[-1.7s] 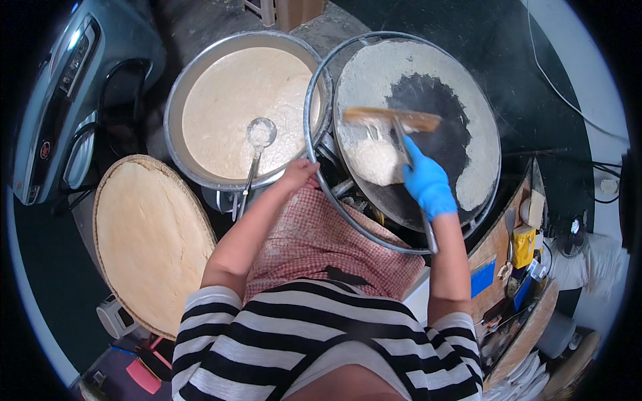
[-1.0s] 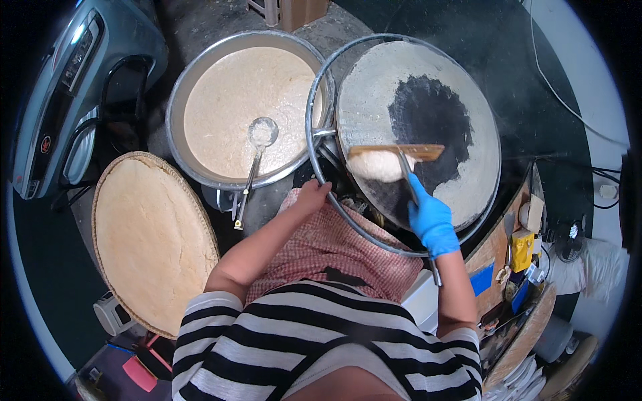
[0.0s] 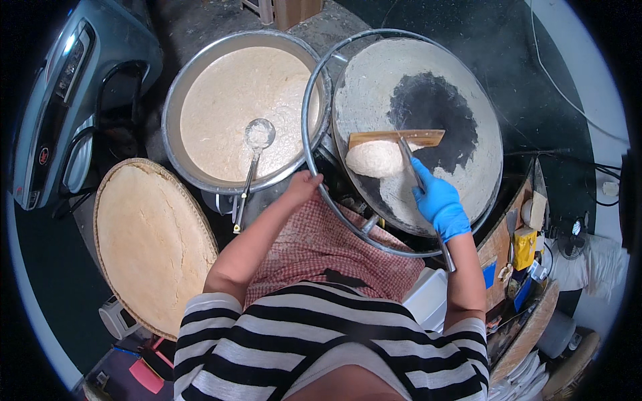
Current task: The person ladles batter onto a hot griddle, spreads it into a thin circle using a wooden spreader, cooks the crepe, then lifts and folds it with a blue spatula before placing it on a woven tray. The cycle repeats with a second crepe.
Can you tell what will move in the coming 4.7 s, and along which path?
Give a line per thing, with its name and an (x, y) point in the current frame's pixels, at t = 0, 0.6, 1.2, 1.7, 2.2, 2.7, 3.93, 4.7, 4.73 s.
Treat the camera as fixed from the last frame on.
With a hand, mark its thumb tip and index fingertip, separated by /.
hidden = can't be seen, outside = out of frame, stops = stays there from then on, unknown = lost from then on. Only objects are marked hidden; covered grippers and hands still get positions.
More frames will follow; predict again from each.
wooden T-shaped spreader with metal handle: (399, 140) (395, 105) (415, 114) (426, 112) (418, 112) (419, 121) (407, 113) stops
left hand: (321, 174)/(321, 183) (327, 201)/(329, 202) (302, 176)/(307, 181) (326, 205)/(331, 212) (299, 147)/(304, 155) (320, 191)/(325, 196) (299, 136)/(305, 145) (305, 155)/(310, 163) (303, 151)/(309, 160)
right hand: (414, 187)/(412, 155) (441, 131)/(429, 114) (445, 142)/(439, 124) (447, 148)/(445, 130) (437, 154)/(437, 135) (439, 164)/(439, 143) (431, 156)/(428, 136) stops

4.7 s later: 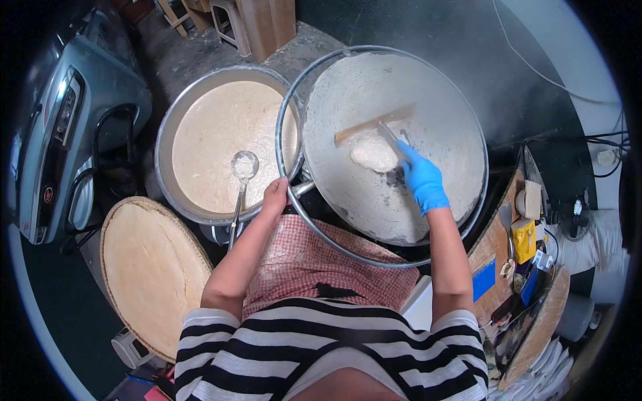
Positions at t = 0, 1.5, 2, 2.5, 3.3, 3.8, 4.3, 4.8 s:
wooden T-shaped spreader with metal handle: (379, 125) (416, 116) (413, 187) (424, 182) (289, 153) (372, 182) (387, 204) (322, 185)
left hand: (284, 178)/(291, 186) (298, 224)/(305, 229) (315, 233)/(321, 238) (305, 207)/(308, 213) (320, 216)/(321, 223) (352, 251)/(347, 257) (391, 250)/(390, 251) (339, 235)/(341, 224)
right hand: (407, 163)/(401, 145) (447, 130)/(443, 121) (418, 230)/(425, 212) (437, 219)/(436, 209) (330, 164)/(334, 172) (382, 228)/(379, 224) (390, 268)/(408, 248) (468, 284)/(477, 295)

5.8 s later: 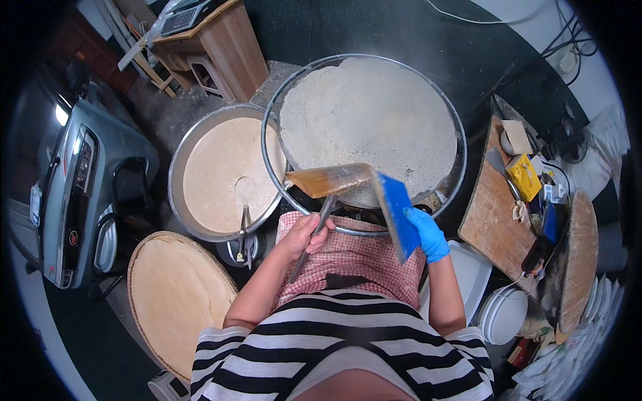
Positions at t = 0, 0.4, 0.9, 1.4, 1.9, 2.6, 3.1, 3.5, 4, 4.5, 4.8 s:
wooden T-shaped spreader with metal handle: (331, 184) (340, 156) (347, 142) (288, 151) (282, 157) (294, 155) (299, 153) (304, 152) (308, 153) (308, 150) (295, 154)
wide blue spatula: (396, 214) (398, 201) (380, 186) (357, 199) (366, 173) (414, 184) (366, 212) (348, 215) (401, 190) (386, 219) (414, 192)
left hand: (317, 214)/(333, 228) (321, 209)/(330, 214) (331, 198)/(341, 203) (285, 210)/(299, 207) (282, 214)/(295, 210) (289, 213)/(302, 210) unknown
right hand: (406, 211)/(396, 210) (415, 215)/(414, 193) (402, 202)/(396, 190) (380, 209)/(367, 195) (384, 188)/(376, 176) (429, 203)/(420, 186) (385, 227)/(377, 211) (370, 227)/(358, 213) (418, 207)/(408, 190) (401, 232)/(393, 216) (429, 210)/(421, 194)

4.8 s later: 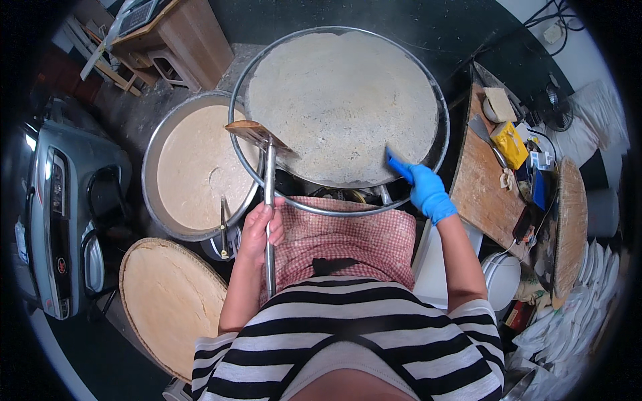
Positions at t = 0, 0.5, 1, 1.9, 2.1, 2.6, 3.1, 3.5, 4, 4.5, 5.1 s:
wooden T-shaped spreader with metal handle: (266, 140) (260, 140) (265, 139) (262, 142) (263, 140) (235, 150) (230, 149) (241, 143) (231, 147) (204, 165) (204, 168)
wide blue spatula: (398, 166) (418, 123) (363, 158) (382, 174) (358, 198) (433, 123) (431, 97) (427, 137) (380, 205) (308, 144) (276, 114)
left hand: (267, 205)/(282, 201) (263, 205)/(277, 199) (271, 205)/(282, 199) (272, 208)/(281, 202) (272, 207)/(281, 199) (257, 210)/(262, 205) (255, 205)/(258, 200) (265, 201)/(267, 197) (259, 206)/(262, 200) (242, 215)/(244, 209) (241, 213)/(242, 208)
right hand: (415, 184)/(405, 168) (429, 140)/(420, 125) (386, 174)/(370, 161) (388, 188)/(383, 175) (371, 219)/(358, 197) (440, 143)/(435, 128) (444, 111)/(433, 96) (434, 143)/(433, 138) (391, 213)/(380, 201) (307, 152)/(296, 142) (297, 115)/(284, 112)

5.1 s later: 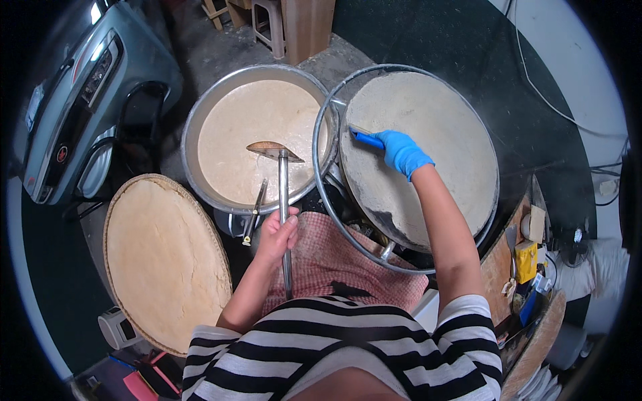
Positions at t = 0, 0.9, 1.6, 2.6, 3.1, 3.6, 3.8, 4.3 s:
wooden T-shaped spreader with metal handle: (279, 153) (302, 156) (315, 155) (326, 161) (313, 165) (328, 168) (337, 171) (360, 174)
wide blue spatula: (367, 138) (420, 205) (444, 195) (414, 216) (450, 216) (448, 206) (428, 224) (399, 253)
left hand: (295, 218)/(297, 213) (304, 220)/(307, 215) (311, 220)/(314, 214) (317, 226)/(321, 222) (309, 231)/(312, 224) (317, 232)/(321, 226) (322, 233)/(326, 228) (335, 229)/(341, 226)
right hand: (386, 152)/(374, 141) (426, 225)/(421, 205) (449, 214)/(448, 197) (411, 226)/(409, 208) (455, 220)/(461, 222) (449, 220)/(449, 212) (425, 237)/(425, 231) (409, 274)/(409, 258)

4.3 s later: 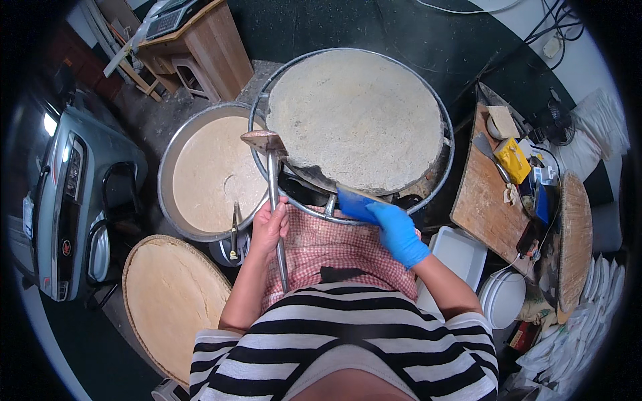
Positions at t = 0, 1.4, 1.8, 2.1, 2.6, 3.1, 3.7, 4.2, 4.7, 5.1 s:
wooden T-shaped spreader with metal handle: (268, 145) hidden (464, 261) stops
wide blue spatula: (360, 205) (453, 265) (449, 269) (426, 249) (388, 224) (368, 227) (392, 239) (380, 234) (381, 229) (374, 232)
left hand: (283, 205)/(288, 200) (347, 244)/(352, 237) (346, 249)/(351, 242) (346, 251)/(351, 244) (340, 217)/(341, 207) (345, 222)/(343, 223) (367, 231)/(366, 230) (335, 211)/(334, 210) (323, 205)/(324, 202) (302, 200)/(296, 193)
right hand: (382, 220)/(371, 205) (454, 275)/(442, 269) (450, 273)/(439, 265) (430, 257)/(416, 247) (383, 240)/(384, 226) (374, 242)/(373, 229) (392, 254)/(399, 233) (385, 254)/(383, 241) (402, 236)/(399, 230) (397, 237)/(394, 230)

